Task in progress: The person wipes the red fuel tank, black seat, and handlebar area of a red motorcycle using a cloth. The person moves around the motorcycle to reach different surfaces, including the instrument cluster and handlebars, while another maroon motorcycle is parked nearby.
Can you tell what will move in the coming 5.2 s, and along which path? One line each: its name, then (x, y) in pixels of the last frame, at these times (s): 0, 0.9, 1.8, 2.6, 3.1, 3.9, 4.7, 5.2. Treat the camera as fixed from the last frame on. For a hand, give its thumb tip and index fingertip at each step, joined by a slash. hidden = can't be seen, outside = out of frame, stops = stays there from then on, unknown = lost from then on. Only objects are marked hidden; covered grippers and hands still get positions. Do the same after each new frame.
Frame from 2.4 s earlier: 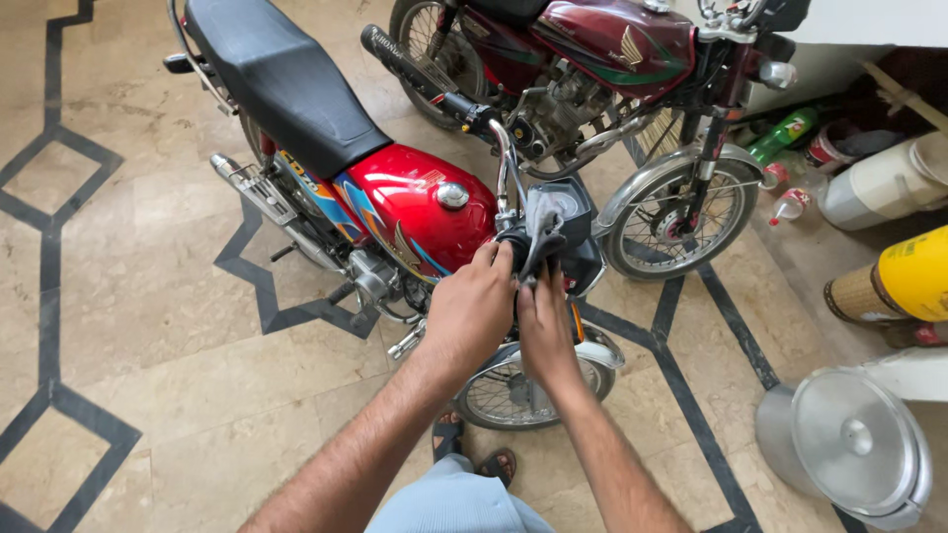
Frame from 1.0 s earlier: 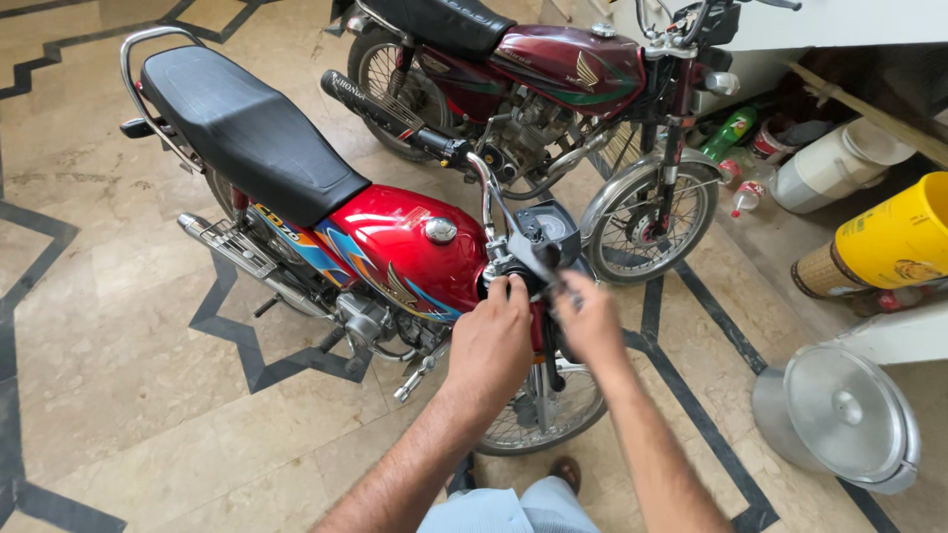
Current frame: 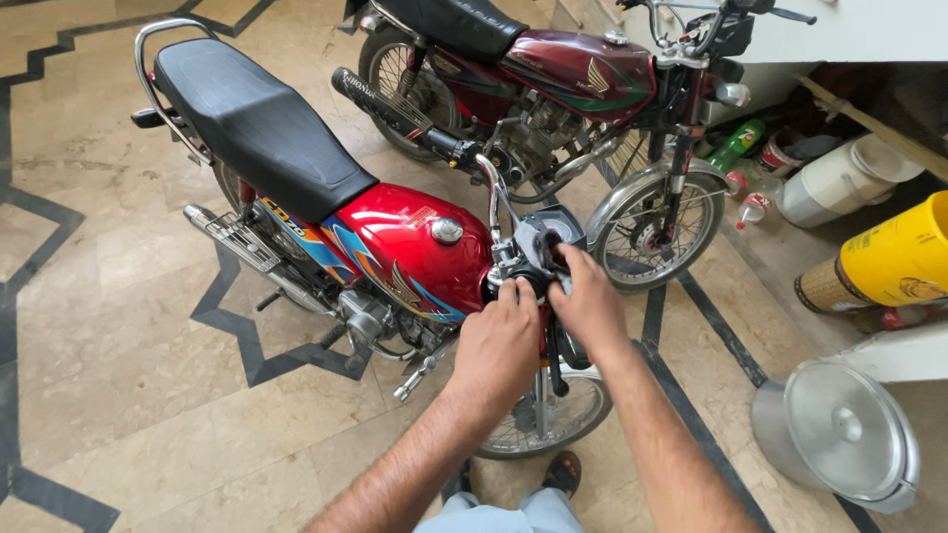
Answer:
grey cleaning cloth: (539, 247) (538, 271) (518, 304) (534, 250) (555, 292) (554, 309) (554, 313) (560, 298)
left hand: (520, 331)/(518, 279) (526, 329)/(520, 294) (530, 336)/(535, 320) (523, 333)/(518, 279) stops
right hand: (557, 281)/(563, 246) (557, 292)/(558, 283) (552, 306)/(549, 287) (556, 294)/(555, 256) (547, 343)/(556, 308) (539, 369)/(560, 332) (549, 354)/(539, 355) (584, 335)/(588, 291)

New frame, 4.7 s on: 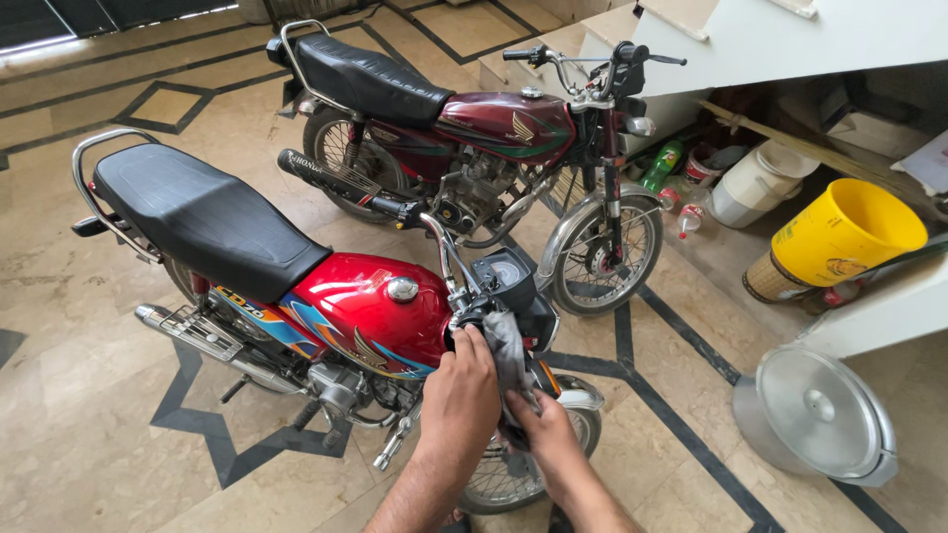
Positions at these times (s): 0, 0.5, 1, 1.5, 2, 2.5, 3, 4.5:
grey cleaning cloth: (508, 352) (507, 338) (509, 366) (494, 326) (491, 309) (489, 321) (487, 297) (501, 338)
right hand: (510, 394)/(502, 397) (536, 370)/(533, 326) (513, 420)/(497, 400) (493, 350)/(499, 302) (499, 311)/(501, 289) (494, 337)/(494, 322) (495, 326)/(490, 285) (491, 359)/(511, 359)

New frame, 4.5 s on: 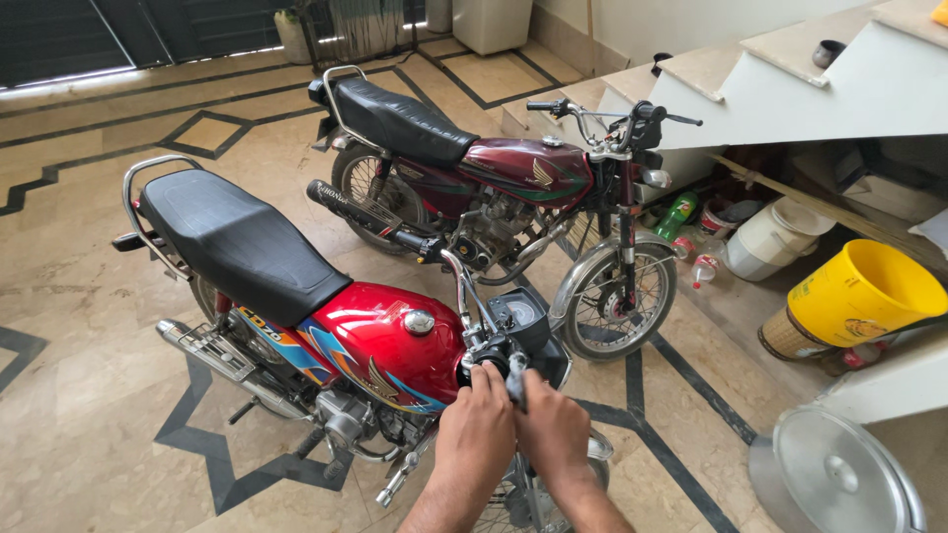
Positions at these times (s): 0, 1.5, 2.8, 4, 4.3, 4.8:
grey cleaning cloth: (517, 375) (495, 348) (514, 361) (541, 367) (537, 332) (514, 316)
right hand: (506, 395)/(526, 397) (518, 368)/(516, 333) (512, 412)/(521, 373) (507, 392)/(525, 387) (523, 366)/(528, 354) (512, 347)/(520, 322)

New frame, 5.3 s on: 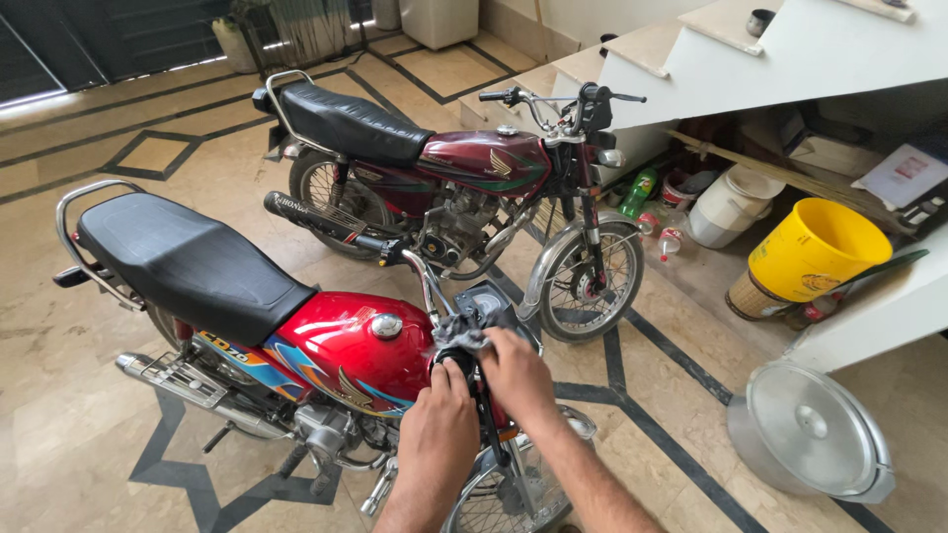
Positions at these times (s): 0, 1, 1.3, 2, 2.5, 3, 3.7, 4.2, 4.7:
grey cleaning cloth: (471, 330) (489, 357) (478, 341) (484, 335) (483, 352) (465, 325) (450, 326) (457, 314) (463, 303)
left hand: (460, 404)/(443, 363) (497, 429)/(430, 355) (495, 431)/(429, 359) (492, 426)/(427, 365) (491, 425)/(428, 366) (488, 414)/(422, 357) (452, 395)/(402, 361) (438, 383)/(405, 347) (425, 383)/(394, 352)
right hand: (484, 346)/(487, 333) (492, 387)/(485, 366) (487, 378)/(477, 333) (489, 367)/(473, 336) (498, 389)/(490, 379) (480, 363)/(456, 335) (482, 343)/(459, 333) (498, 330)/(468, 324) (498, 316)/(459, 306)

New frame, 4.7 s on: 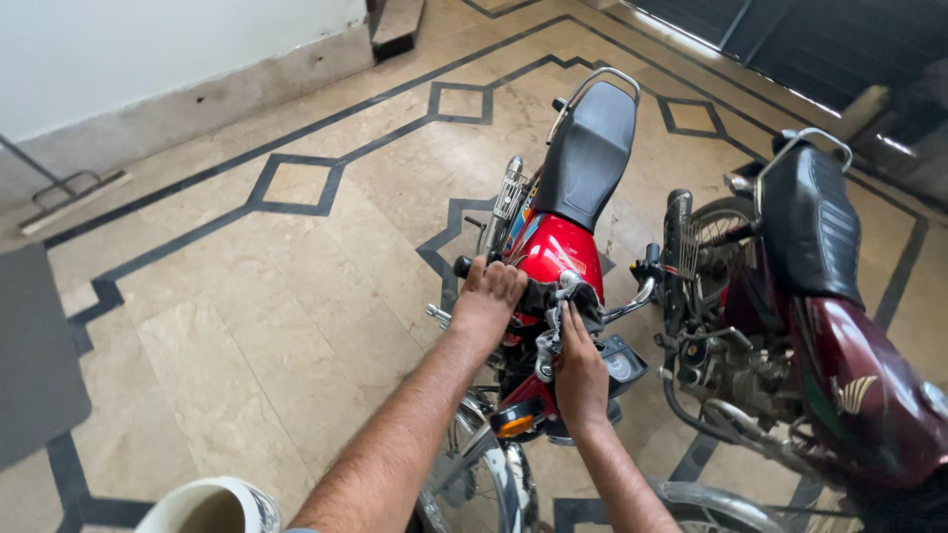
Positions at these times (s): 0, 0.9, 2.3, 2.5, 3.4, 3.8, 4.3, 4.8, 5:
grey cleaning cloth: (572, 306) (584, 303) (571, 368) (589, 364) (586, 347) (575, 351) (567, 348) (561, 343) (573, 346)
left hand: (499, 303)/(520, 270) (503, 309)/(518, 272) (522, 362)/(538, 334) stops
right hand: (570, 350)/(566, 301) (583, 347)/(572, 300) (581, 390)/(582, 367) (574, 382)/(583, 382) (578, 375)/(579, 366) (576, 376)/(577, 369) (580, 371)/(577, 358) (577, 359)/(578, 350) (572, 366)/(580, 357)

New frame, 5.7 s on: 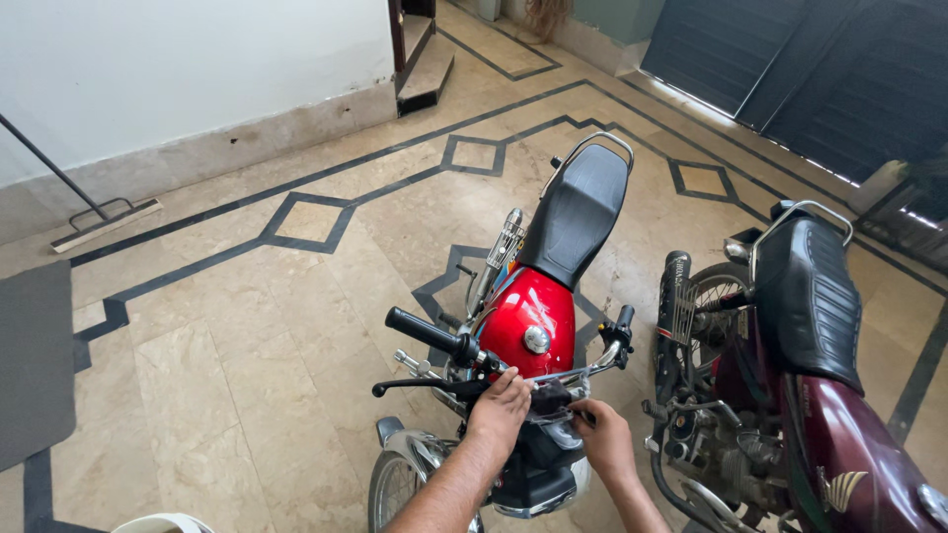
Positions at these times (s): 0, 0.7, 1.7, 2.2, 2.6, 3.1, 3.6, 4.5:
left hand: (513, 417)/(528, 395) (509, 419)/(526, 395) (504, 418)/(521, 392) (503, 434)/(526, 388) stops
right hand: (573, 423)/(573, 408) (558, 434)/(562, 421) (553, 432)/(555, 429) (560, 425)/(563, 426) (552, 422)/(557, 427) (547, 430)/(557, 432) stops

